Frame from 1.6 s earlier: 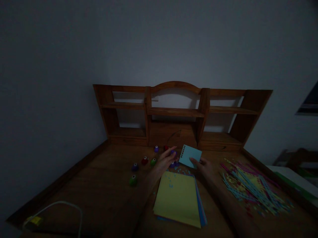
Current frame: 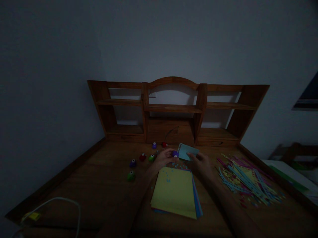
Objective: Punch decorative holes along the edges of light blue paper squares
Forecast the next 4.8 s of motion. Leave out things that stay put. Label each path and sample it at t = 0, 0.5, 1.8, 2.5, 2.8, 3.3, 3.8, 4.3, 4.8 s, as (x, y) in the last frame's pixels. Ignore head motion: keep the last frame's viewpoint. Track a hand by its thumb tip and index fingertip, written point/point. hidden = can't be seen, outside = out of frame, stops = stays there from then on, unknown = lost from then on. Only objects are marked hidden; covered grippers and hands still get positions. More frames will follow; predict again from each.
right hand: (190, 154)/(189, 155) (189, 155)/(187, 156) (188, 156)/(187, 156) (188, 156)/(186, 155) (186, 158)/(185, 156) (186, 159)/(185, 160) (187, 157)/(185, 158) stops

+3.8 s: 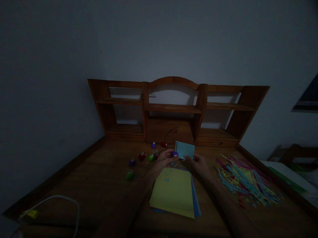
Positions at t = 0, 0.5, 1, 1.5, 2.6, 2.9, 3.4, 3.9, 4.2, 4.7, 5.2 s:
light blue paper square: (185, 150) (186, 149) (186, 149) (186, 149) (185, 149) (185, 149) (186, 149) (187, 148) (187, 148) (188, 147) (193, 144)
left hand: (179, 158)/(177, 153) (179, 159)/(178, 154) (179, 158)/(177, 153) (179, 158)/(177, 153) (179, 159)/(177, 154) (180, 158)/(177, 154) (181, 159)/(179, 154) (181, 160)/(179, 155) (181, 160)/(180, 156) (182, 161)/(181, 156) (181, 160)/(182, 160)
right hand: (187, 156)/(185, 158) (188, 155)/(185, 156) (187, 156)/(185, 156) (187, 156)/(185, 157) (186, 157)/(184, 158) (186, 157)/(184, 157) (187, 156)/(185, 157) (188, 155)/(186, 156) (188, 155)/(186, 156) (189, 154)/(187, 154) (193, 152)/(191, 153)

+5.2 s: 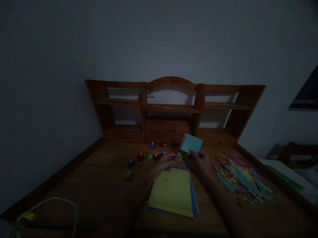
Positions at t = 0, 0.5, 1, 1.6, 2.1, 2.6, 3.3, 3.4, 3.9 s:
purple craft punch: (175, 158) (172, 155) (170, 156) (169, 157) (170, 157) (170, 157) (169, 155) (169, 155) (170, 153)
left hand: (180, 160)/(180, 159) (172, 150)/(176, 160) unknown

